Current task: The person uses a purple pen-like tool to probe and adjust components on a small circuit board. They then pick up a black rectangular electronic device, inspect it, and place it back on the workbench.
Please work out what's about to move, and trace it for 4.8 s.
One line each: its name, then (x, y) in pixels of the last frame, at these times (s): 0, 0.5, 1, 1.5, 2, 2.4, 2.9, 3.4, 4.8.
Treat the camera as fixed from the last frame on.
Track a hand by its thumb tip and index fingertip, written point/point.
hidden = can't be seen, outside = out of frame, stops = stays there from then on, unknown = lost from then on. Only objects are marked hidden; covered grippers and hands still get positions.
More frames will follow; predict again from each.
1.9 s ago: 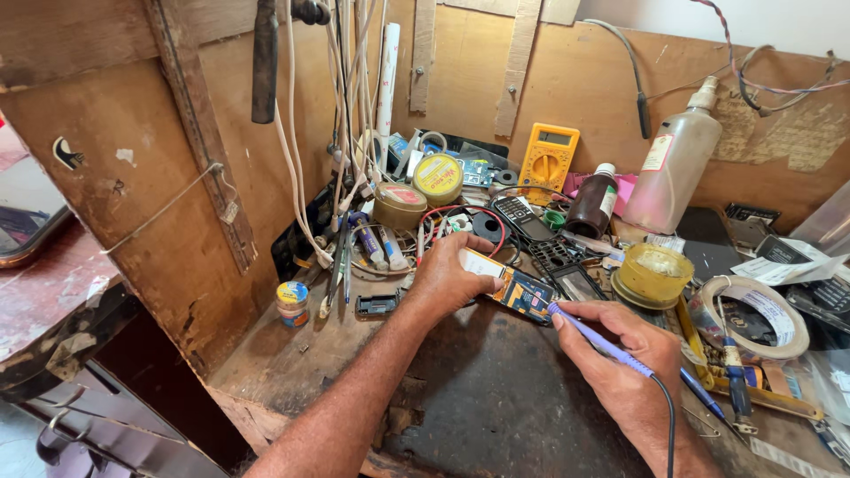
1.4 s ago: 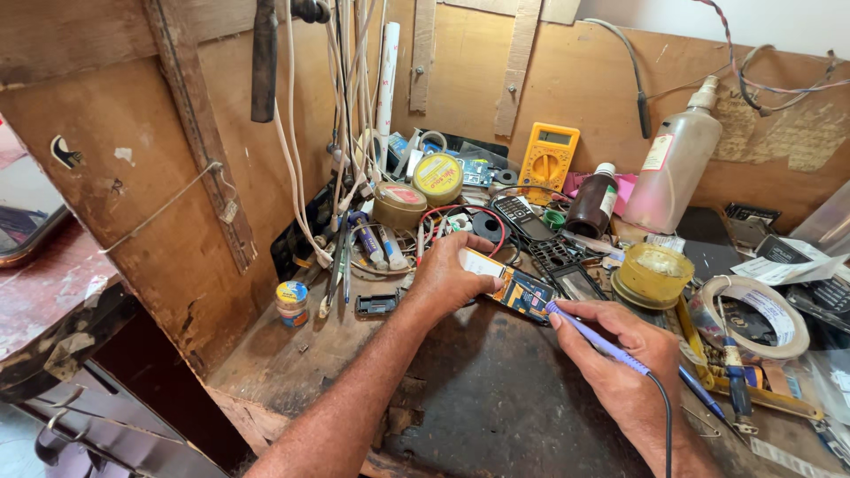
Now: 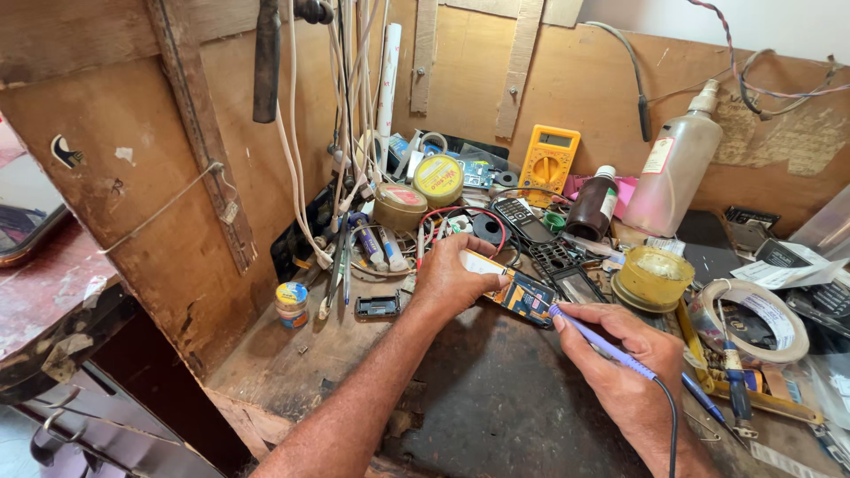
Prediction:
phone body with circuit board: (513, 287) (512, 286) (511, 286) (512, 286) (512, 286) (512, 287) (510, 286) (509, 287) (489, 280)

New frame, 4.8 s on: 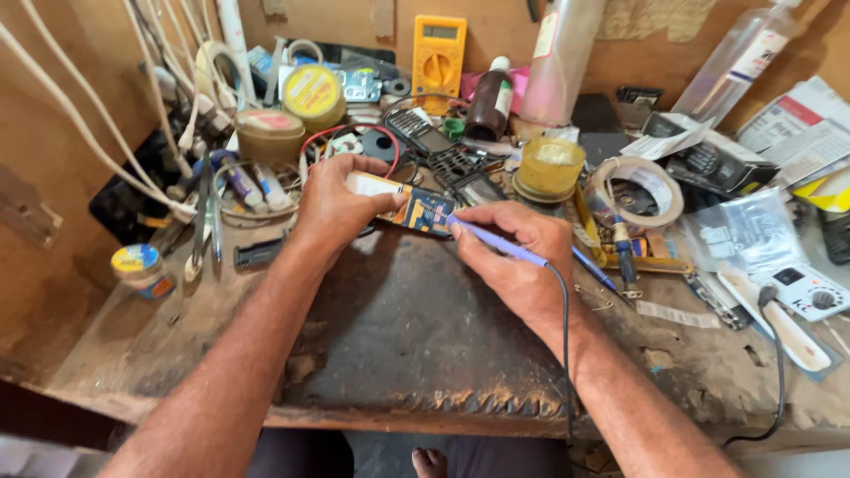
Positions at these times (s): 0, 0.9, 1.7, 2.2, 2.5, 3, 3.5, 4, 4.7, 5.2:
purple soldering iron: (497, 242) (498, 246) (504, 250) (504, 248) (503, 247) (504, 247) (507, 248) (519, 239) outside outside
phone body with circuit board: (402, 204) (409, 208) (415, 211) (416, 211) (416, 210) (416, 211) (417, 211) (416, 214) (385, 218) (380, 219)
left hand: (400, 201)/(385, 173) (402, 206)/(388, 178) (411, 207)/(391, 182) (412, 208)/(391, 180) (412, 208)/(392, 181) (412, 207)/(391, 180) (412, 208)/(391, 180) (408, 207)/(393, 182) (377, 241)/(366, 194) (375, 244)/(363, 198)
right hand: (457, 232)/(460, 216) (460, 237)/(463, 218) (465, 243)/(465, 219) (466, 242)/(465, 217) (465, 241)/(465, 217) (467, 242)/(465, 218) (467, 240)/(469, 217) (483, 225)/(486, 207) outside (830, 351)/outside

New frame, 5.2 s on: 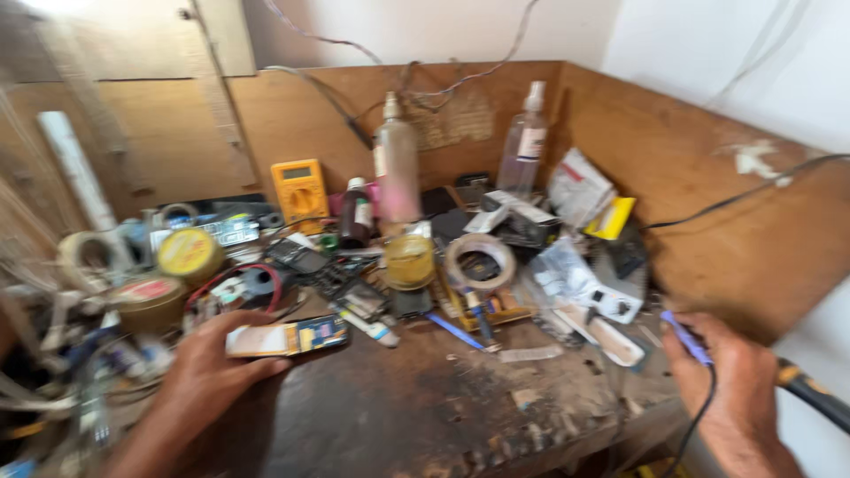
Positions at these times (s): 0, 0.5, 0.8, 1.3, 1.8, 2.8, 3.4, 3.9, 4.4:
purple soldering iron: (685, 337) (679, 315) hidden hidden hidden hidden hidden hidden hidden
phone body with circuit board: (288, 337) (310, 342) (315, 341) (315, 340) (315, 340) (327, 338) (311, 331) (285, 333) (285, 333)
left hand: (288, 363)/(267, 322) (292, 369)/(274, 321) (297, 357)/(285, 307) (314, 350)/(307, 299) (294, 339)/(296, 313) (340, 359)/(336, 316) (339, 348)/(315, 297) (303, 328)/(279, 296) (239, 369)/(240, 357)
right hand: (670, 333)/(680, 319) (636, 330)/(641, 318) (632, 335)/(636, 322) (614, 351)/(618, 337) (480, 368)/(483, 343) (439, 383)/(443, 365) (443, 377)/(444, 357) stops

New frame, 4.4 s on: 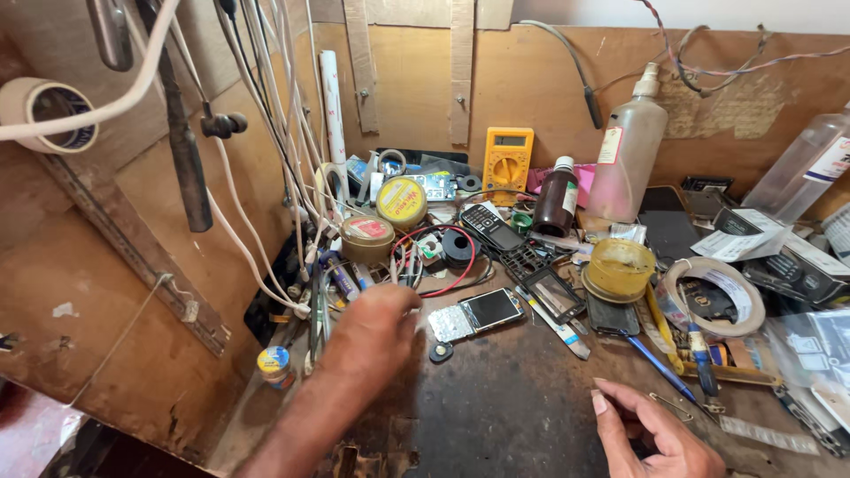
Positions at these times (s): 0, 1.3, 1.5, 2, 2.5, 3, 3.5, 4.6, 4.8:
black phone front cover: (542, 283) (542, 283) (542, 283) (542, 283) (559, 294) (547, 234) (509, 293) stops
rubber phone keypad: hidden (453, 313) (498, 340) (565, 354) (593, 349) (587, 346) (576, 335) (520, 321) (515, 321)
left hand: (411, 315)/(413, 304) (435, 306)/(436, 284) (487, 328)/(489, 305) (513, 283)/(509, 267) (523, 292)/(553, 284) (532, 265)/(535, 206) (504, 275)/(508, 276) (501, 289)/(507, 270) (499, 288)/(505, 269)
right hand: (603, 399)/(608, 380) (594, 393)/(596, 372) (567, 372)/(569, 347) (564, 356)/(569, 346) (589, 351)/(608, 331) (586, 350)/(600, 340) (580, 343)/(586, 327) (533, 344)/(533, 310) (523, 348)/(523, 313)

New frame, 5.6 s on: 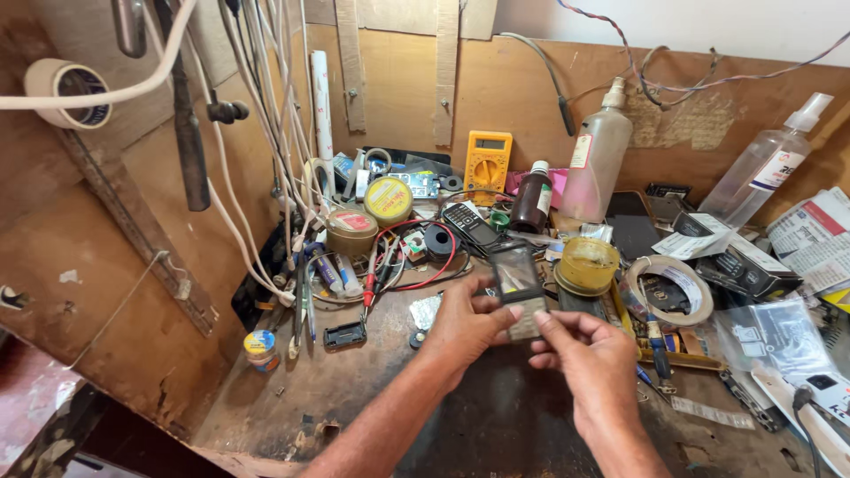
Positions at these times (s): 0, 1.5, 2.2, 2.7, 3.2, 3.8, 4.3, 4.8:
phone body with circuit board: (428, 312) (468, 300) (456, 259) (451, 276) (455, 279) (458, 280) stops
small round black speaker: (418, 339) (418, 339) (418, 339) (418, 339) (443, 333) (475, 323) (452, 317) (448, 320)
left hand: (513, 308)/(503, 278) (474, 317)/(476, 298) (465, 264)/(471, 249) (431, 264)/(453, 253) (432, 266)/(455, 254) (437, 267)/(460, 257) stops
right hand: (545, 317)/(542, 318) (558, 316)/(567, 307) (558, 316)/(565, 307) (510, 328)/(516, 318) (451, 347)/(471, 335) (489, 329)/(488, 326) (477, 318)/(477, 316) (473, 317)/(478, 318)

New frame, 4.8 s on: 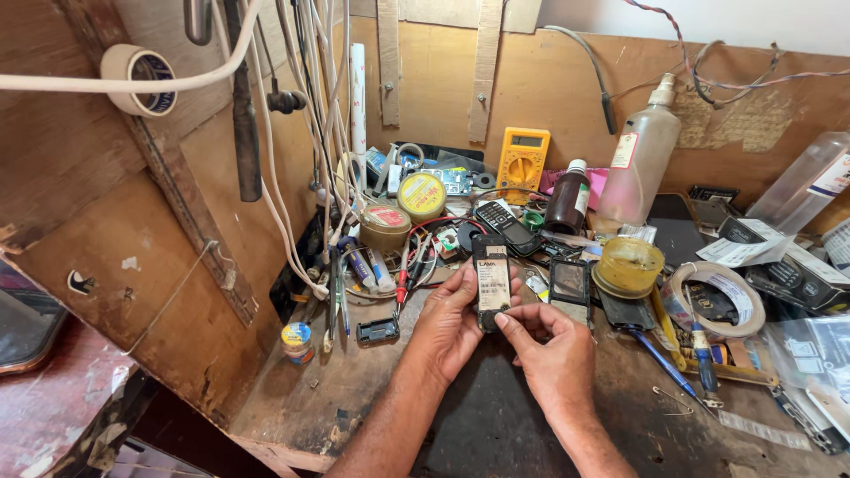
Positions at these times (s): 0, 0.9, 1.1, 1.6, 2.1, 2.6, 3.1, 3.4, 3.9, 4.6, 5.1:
phone body with circuit board: (491, 281) (489, 295) (498, 300) (508, 318) (487, 320) (486, 323) (482, 326) (480, 328) (479, 328) (486, 344) (473, 361)
small round black speaker: (490, 321) (496, 333) (502, 344) (534, 353) (527, 316) (507, 287) (498, 290) (495, 292) (493, 293) hidden hidden
left hand: (470, 268)/(493, 261) (484, 276)/(502, 275) (496, 282)/(506, 286) (500, 291)/(494, 283) (479, 322)/(474, 298) (491, 311)/(491, 292) (485, 311)/(485, 292) (484, 312)/(483, 291) (483, 312)/(486, 292) (489, 308)/(474, 278) (482, 313)/(470, 288)
right hand: (502, 317)/(506, 318) (530, 314)/(528, 308) (524, 309)/(522, 306) (516, 314)/(514, 315) (546, 315)/(539, 311) (515, 295)/(510, 279) (505, 294)/(513, 279) (505, 301)/(506, 285) (504, 305)/(502, 287) (419, 296)/(415, 280) (390, 339)/(388, 314)

